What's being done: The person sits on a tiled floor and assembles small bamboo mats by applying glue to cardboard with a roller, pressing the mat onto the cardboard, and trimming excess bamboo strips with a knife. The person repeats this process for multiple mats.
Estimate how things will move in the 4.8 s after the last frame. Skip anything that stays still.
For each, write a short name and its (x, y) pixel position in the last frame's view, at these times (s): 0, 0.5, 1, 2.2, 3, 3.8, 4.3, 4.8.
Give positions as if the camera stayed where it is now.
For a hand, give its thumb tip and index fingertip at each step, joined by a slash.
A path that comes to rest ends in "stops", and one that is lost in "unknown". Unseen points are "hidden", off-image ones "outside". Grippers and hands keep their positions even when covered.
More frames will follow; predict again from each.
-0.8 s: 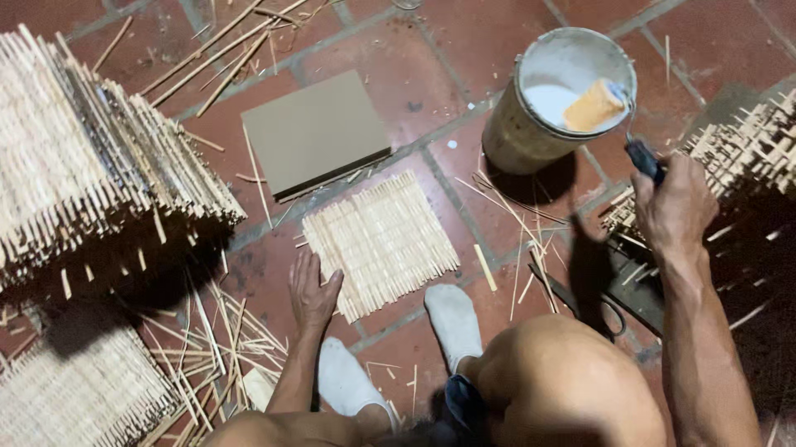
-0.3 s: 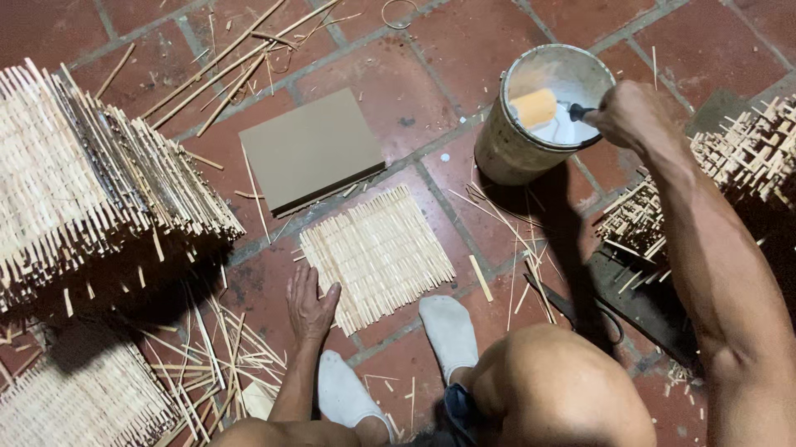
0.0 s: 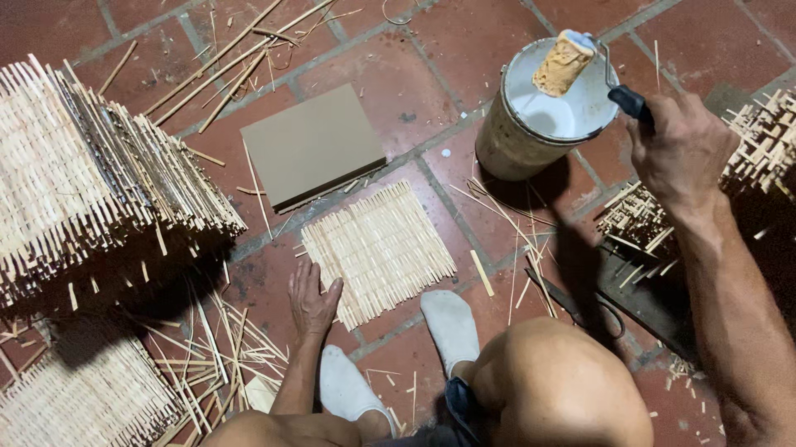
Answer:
small orange glue roller with black handle: (567, 66) (560, 84) (576, 79) (337, 134) (335, 111) (289, 110) (369, 86) (285, 141)
right hand: (633, 121)/(649, 123) (624, 136)/(630, 133) (629, 153)/(617, 154) (399, 131)/(397, 118) (381, 73)/(378, 68) (339, 78)/(333, 69) (414, 62)/(413, 52) (340, 110)/(337, 102)

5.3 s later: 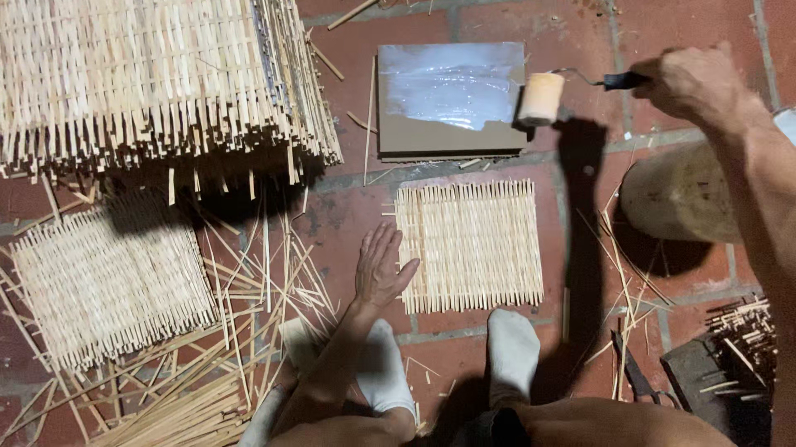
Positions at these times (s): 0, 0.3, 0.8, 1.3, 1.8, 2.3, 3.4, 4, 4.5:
small orange glue roller with black handle: (544, 98) (473, 109) (498, 120) (447, 123) (521, 137) (521, 56) (402, 132) (539, 129) outside
right hand: (633, 87)/(628, 80) (554, 103)/(546, 87) (586, 109)/(578, 93) (533, 117)/(530, 107) (583, 177)/(592, 179) (525, 126)/(535, 132) (422, 194)/(436, 183) (618, 119)/(619, 108) (789, 269)/outside

